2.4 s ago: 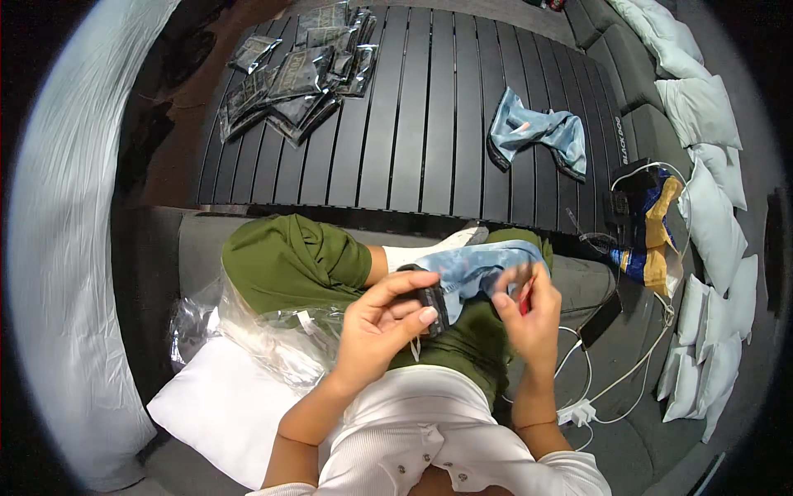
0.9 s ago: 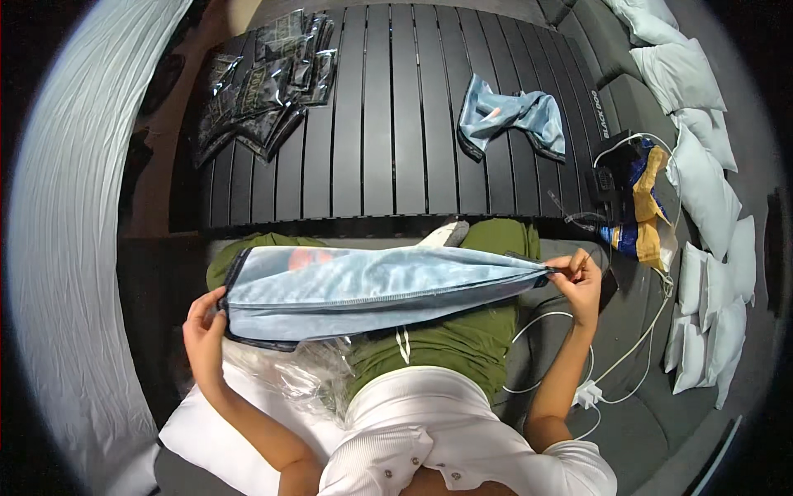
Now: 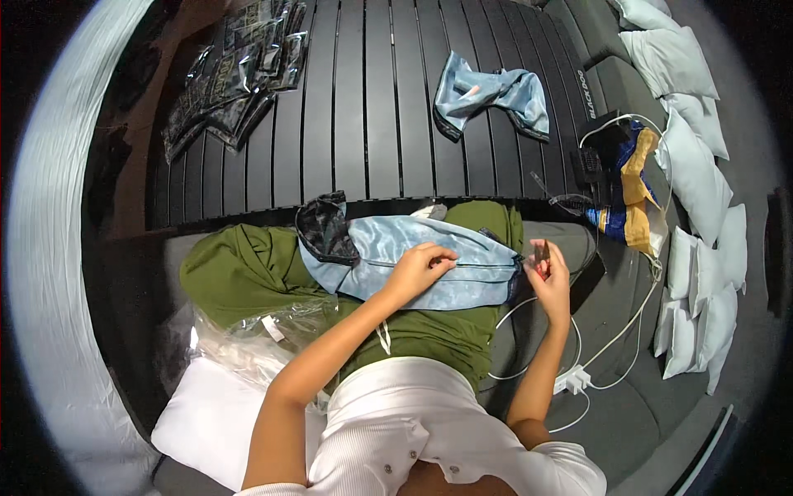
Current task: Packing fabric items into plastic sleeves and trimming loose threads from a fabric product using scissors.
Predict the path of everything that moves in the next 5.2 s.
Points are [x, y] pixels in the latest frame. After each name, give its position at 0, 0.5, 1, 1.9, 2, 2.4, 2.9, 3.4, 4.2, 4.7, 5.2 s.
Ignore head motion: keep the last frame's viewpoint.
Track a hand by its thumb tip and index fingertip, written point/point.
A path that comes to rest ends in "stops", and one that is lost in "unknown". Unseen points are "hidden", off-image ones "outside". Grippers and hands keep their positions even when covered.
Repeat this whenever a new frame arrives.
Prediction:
light blue fabric arm sleeve with black cuffs: [394, 254] [394, 251] [392, 247] [385, 247] [383, 248] [371, 258] [369, 264] [362, 266] [363, 269] stops
red-handled thread snips: [540, 263] [497, 273] [495, 264] [483, 267] [483, 266] [474, 283] [483, 291] [494, 278] [453, 316] [450, 328] [454, 336]
left hand: [452, 266]/[454, 257] [454, 260]/[450, 257] [455, 261]/[448, 255] [447, 275]/[445, 267] [444, 279]/[444, 269] [439, 279]/[449, 287] [438, 290]/[447, 296] [433, 307]/[437, 296] [425, 319]/[424, 315] [422, 339]/[426, 330] [421, 346]/[424, 337]
right hand: [529, 266]/[533, 246] [487, 278]/[482, 268] [475, 269]/[479, 255] [460, 262]/[468, 257] [457, 264]/[466, 260] [453, 268]/[483, 270] [465, 270]/[495, 277] [444, 289]/[487, 291] [439, 342]/[455, 324] [441, 352]/[446, 336] [440, 361]/[447, 343]

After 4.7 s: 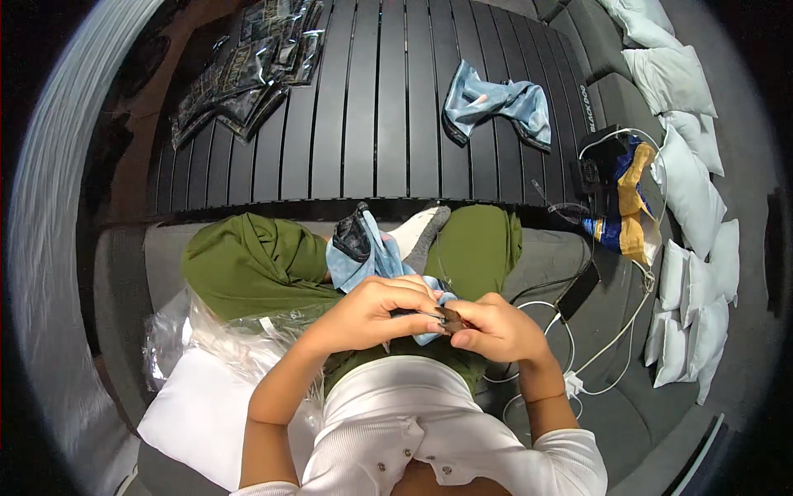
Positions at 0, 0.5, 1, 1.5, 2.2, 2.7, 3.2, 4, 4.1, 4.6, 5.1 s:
right hand: [450, 343]/[451, 330] [448, 353]/[452, 337] [454, 356]/[473, 337] [443, 360]/[445, 336] [452, 363]/[467, 341] [449, 360]/[457, 342] [445, 360]/[453, 339] [441, 351]/[453, 337] [441, 349]/[459, 336] [443, 356]/[463, 340] [442, 345]/[452, 347]

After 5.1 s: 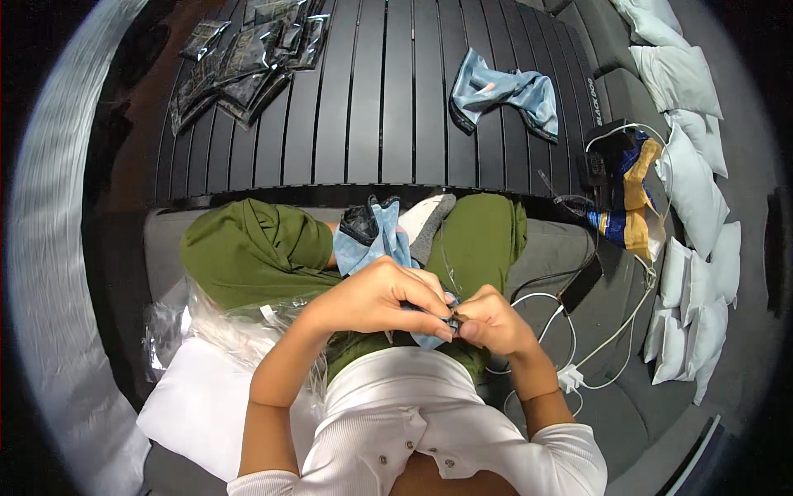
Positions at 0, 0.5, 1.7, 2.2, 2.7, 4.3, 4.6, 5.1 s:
light blue fabric arm sleeve with black cuffs: [380, 244] [378, 246] [374, 250] [379, 244] [392, 240] [417, 277] [415, 272] [386, 238]
red-handled thread snips: [460, 321] [460, 324] [452, 332] [525, 237] [496, 218] [526, 250] [526, 242] [491, 281]
left hand: [436, 337]/[438, 327] [426, 339]/[426, 324] [414, 342]/[418, 336] [418, 329]/[426, 321] [396, 284]/[409, 259] [401, 296]/[396, 284] [395, 299]/[395, 292] [393, 278]/[401, 272]
right hand: [449, 335]/[458, 338] [445, 350]/[450, 331] [441, 353]/[468, 338] [535, 216]/[510, 260] [494, 204]/[467, 202] [490, 257]/[488, 260] [492, 247]/[490, 253] [451, 277]/[461, 264]

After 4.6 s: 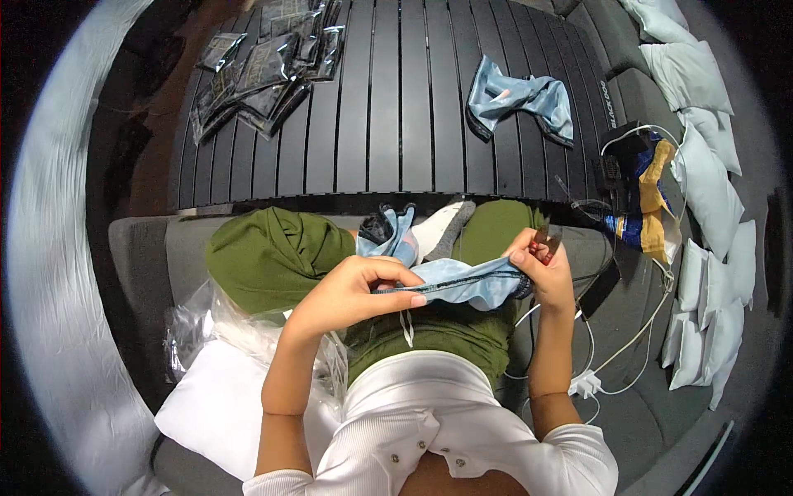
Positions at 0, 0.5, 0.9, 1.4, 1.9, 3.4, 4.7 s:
light blue fabric arm sleeve with black cuffs: [436, 277] [408, 244] [406, 243] [411, 243] [417, 249] [411, 257] [422, 272]
red-handled thread snips: [544, 247] [510, 286] [475, 295] [495, 271] [504, 261] [499, 235] [550, 223]
left hand: [417, 303]/[416, 296] [415, 283]/[422, 277] [424, 283]/[437, 274] [429, 283]/[433, 278] [432, 290]/[437, 280] [425, 304]/[421, 301] [414, 271]/[403, 273]
right hand: [510, 252]/[508, 258] [471, 282]/[481, 269] [438, 278]/[442, 265] [462, 258]/[467, 257] [472, 251]/[478, 249] [497, 225]/[481, 220] [537, 224]/[524, 251]

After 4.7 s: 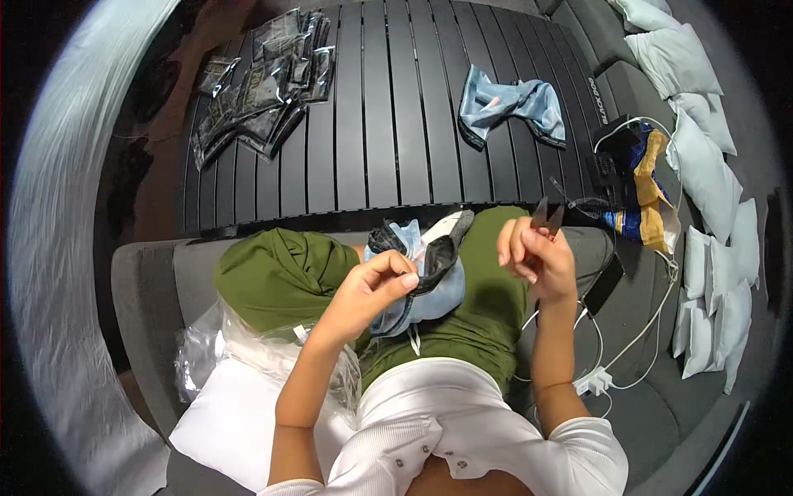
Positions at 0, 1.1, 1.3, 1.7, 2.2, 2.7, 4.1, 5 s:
light blue fabric arm sleeve with black cuffs: [424, 283] [417, 282] [424, 281] [424, 287] [427, 284] [420, 268] [418, 284] [435, 266]
red-handled thread snips: [544, 226] [562, 161] [553, 183] [528, 194] [493, 236] [499, 246] [487, 240] [453, 316]
left hand: [416, 282]/[405, 285] [405, 280]/[383, 288] [421, 277]/[399, 276] [421, 267]/[421, 262] [413, 275]/[426, 279] [425, 280]/[430, 287] [356, 314]/[373, 304] [405, 318]/[411, 305]
right hand: [531, 228]/[521, 255] [565, 146]/[538, 144] [562, 162]/[524, 151] [511, 198]/[498, 209] [466, 268]/[468, 252] [466, 283]/[463, 230] [484, 249]/[464, 236] [434, 330]/[456, 300]

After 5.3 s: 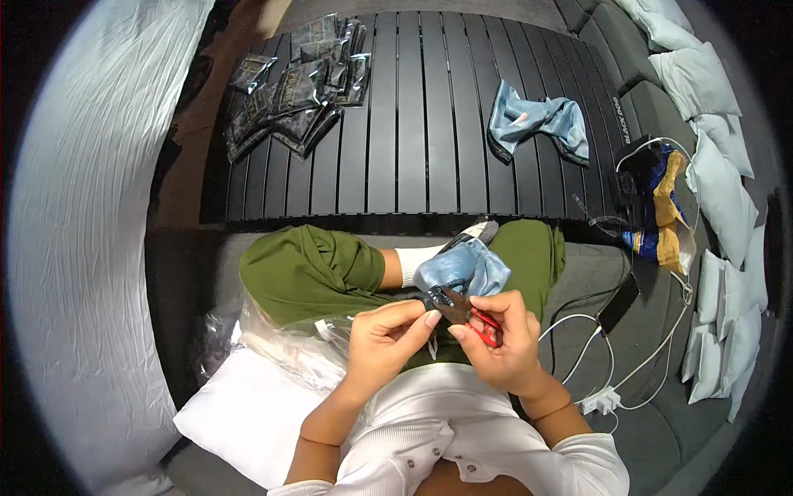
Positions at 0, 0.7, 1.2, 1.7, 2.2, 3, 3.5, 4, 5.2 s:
red-handled thread snips: [472, 317] [493, 310] [481, 319] [502, 309] [520, 296] [514, 327] [492, 321] [496, 310] [538, 282]
left hand: [432, 316]/[435, 312] [433, 317]/[435, 308] [438, 321]/[438, 311] [439, 321]/[440, 310] [435, 318]/[439, 293] [431, 316]/[418, 301] [434, 311]/[414, 287] stops
right hand: [455, 329]/[479, 304] [477, 316]/[497, 298] [462, 330]/[487, 302] [487, 316]/[507, 296] [502, 308]/[521, 278] [474, 333]/[492, 296] [458, 306]/[464, 296] [461, 302]/[471, 288] [505, 274]/[506, 272]

